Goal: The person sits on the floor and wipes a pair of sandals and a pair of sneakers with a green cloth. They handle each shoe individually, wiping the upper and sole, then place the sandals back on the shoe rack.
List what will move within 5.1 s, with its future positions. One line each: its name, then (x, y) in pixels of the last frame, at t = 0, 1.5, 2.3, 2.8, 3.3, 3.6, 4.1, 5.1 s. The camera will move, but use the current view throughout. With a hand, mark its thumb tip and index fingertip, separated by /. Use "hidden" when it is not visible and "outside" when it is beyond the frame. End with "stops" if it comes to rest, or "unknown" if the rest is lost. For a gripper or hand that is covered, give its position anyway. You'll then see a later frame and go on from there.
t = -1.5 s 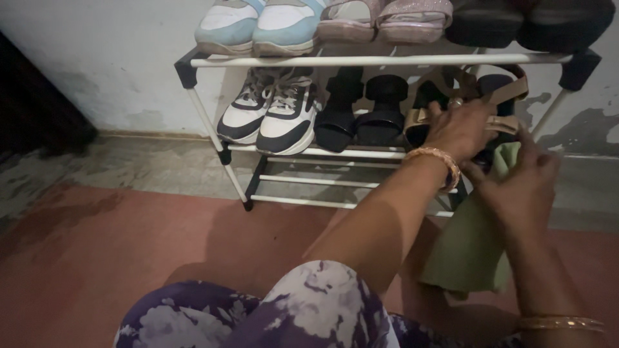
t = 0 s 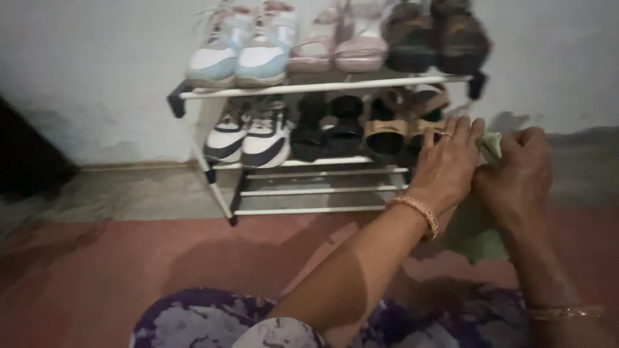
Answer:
green cloth: (479, 217) outside outside outside outside outside outside outside
left hand: (463, 160)/(477, 121) outside outside outside outside outside outside outside
right hand: (486, 165)/(495, 150) outside outside outside outside outside outside outside

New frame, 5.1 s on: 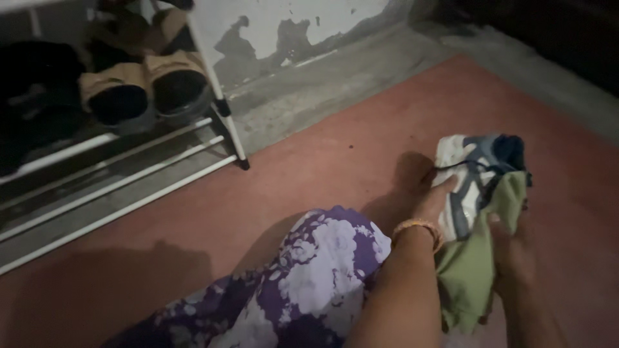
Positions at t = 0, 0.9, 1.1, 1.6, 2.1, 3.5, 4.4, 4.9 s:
green cloth: (476, 253) (183, 92) outside hidden outside hidden outside outside
navy and white sneaker: (469, 182) outside outside hidden hidden outside outside hidden
left hand: (457, 178)/(448, 184) outside unknown
right hand: (495, 218)/(508, 207) outside unknown

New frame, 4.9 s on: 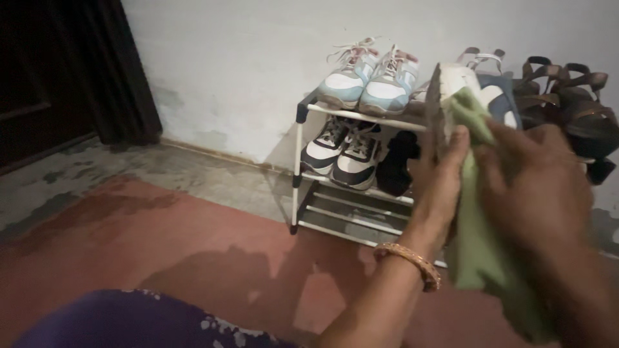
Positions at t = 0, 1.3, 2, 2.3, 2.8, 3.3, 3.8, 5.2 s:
green cloth: (476, 217) (473, 189) (485, 181) (464, 178) (482, 187) (483, 162) (492, 187) (527, 214)
navy and white sneaker: (464, 135) (433, 115) (431, 98) (431, 94) (426, 97) (443, 93) (451, 93) (478, 115)
left hand: (470, 128)/(449, 112) (406, 106)/(436, 92) (400, 98)/(405, 82) (434, 102)/(413, 76) (416, 101)/(400, 81) (443, 111)/(439, 92) (415, 115)/(445, 106) (460, 141)/(456, 132)
right hand: (482, 153)/(495, 122) (476, 151)/(493, 107) (502, 151)/(520, 125) (461, 164)/(483, 132) (503, 157)/(513, 134) (471, 171)/(516, 136) (509, 151)/(517, 131) (502, 184)/(498, 162)

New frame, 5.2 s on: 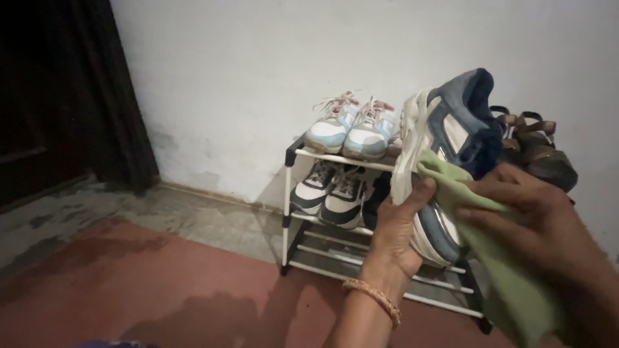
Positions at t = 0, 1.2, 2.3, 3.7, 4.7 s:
green cloth: (493, 246) (501, 264) (470, 235) (476, 226) (516, 238)
left hand: (429, 182)/(430, 173) (404, 176)/(430, 180) (441, 185)/(438, 176) (458, 195)/(448, 176) (447, 193)/(435, 170)
right hand: (469, 219)/(466, 200) (454, 225)/(453, 211) (456, 195)/(470, 169) (459, 182)/(482, 151) (490, 187)/(498, 175)

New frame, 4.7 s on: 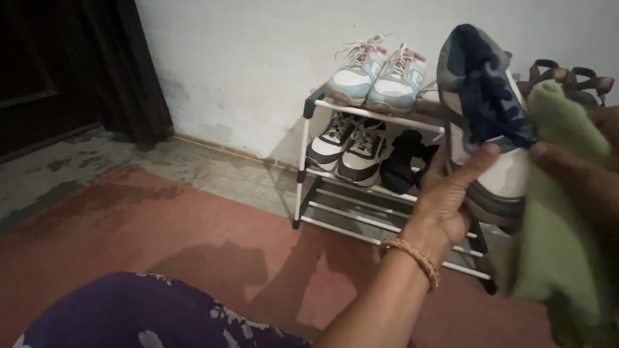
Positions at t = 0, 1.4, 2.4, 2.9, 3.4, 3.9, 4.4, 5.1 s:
green cloth: (561, 208) (524, 221) (574, 249) (582, 215) (555, 225) (570, 193) (571, 195) (567, 199)
navy and white sneaker: (486, 126) (473, 135) (503, 150) (510, 145) (496, 161) (502, 180) (514, 185) (511, 184)
left hand: (494, 153)/(475, 128) (510, 153)/(460, 149) (526, 160)/(500, 148) (512, 164)/(505, 150) (550, 188)/(525, 163) (529, 202)/(509, 190) (536, 211)/(524, 188) (532, 213)/(521, 192)
right hand: (539, 149)/(548, 137) (539, 153)/(564, 135) (556, 161)/(574, 168) (566, 131)/(579, 118) (541, 163)/(560, 133) (565, 148)/(574, 121) (555, 153)/(552, 135) (553, 155)/(554, 134)

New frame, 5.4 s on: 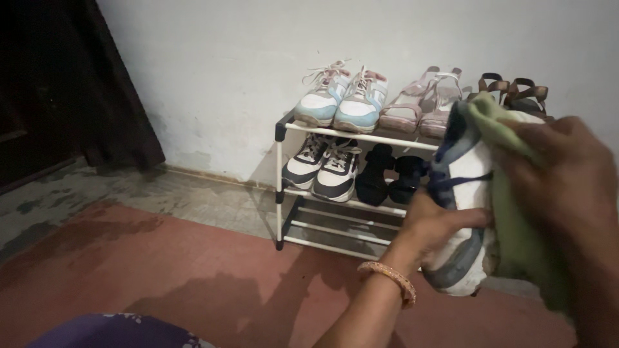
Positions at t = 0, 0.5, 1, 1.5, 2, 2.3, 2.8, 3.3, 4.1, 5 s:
green cloth: (517, 198) (522, 194) (495, 203) (542, 201) (501, 211) (536, 206) (504, 207) (504, 207) (521, 208) (497, 212)
left hand: (487, 218)/(477, 197) (493, 221)/(469, 188) (481, 215)/(471, 190) (491, 227)/(442, 182) (481, 221)/(462, 186) (491, 226)/(448, 179) (487, 221)/(473, 192) (485, 221)/(462, 190) (486, 223)/(457, 183) (480, 212)/(472, 183)
right hand: (501, 158)/(511, 130) (515, 155)/(520, 135) (465, 171)/(469, 144) (531, 149)/(553, 124) (480, 164)/(486, 142) (528, 152)/(546, 126) (478, 170)/(484, 144) (481, 166)/(491, 142) (498, 161)/(508, 138) (465, 176)/(463, 159)

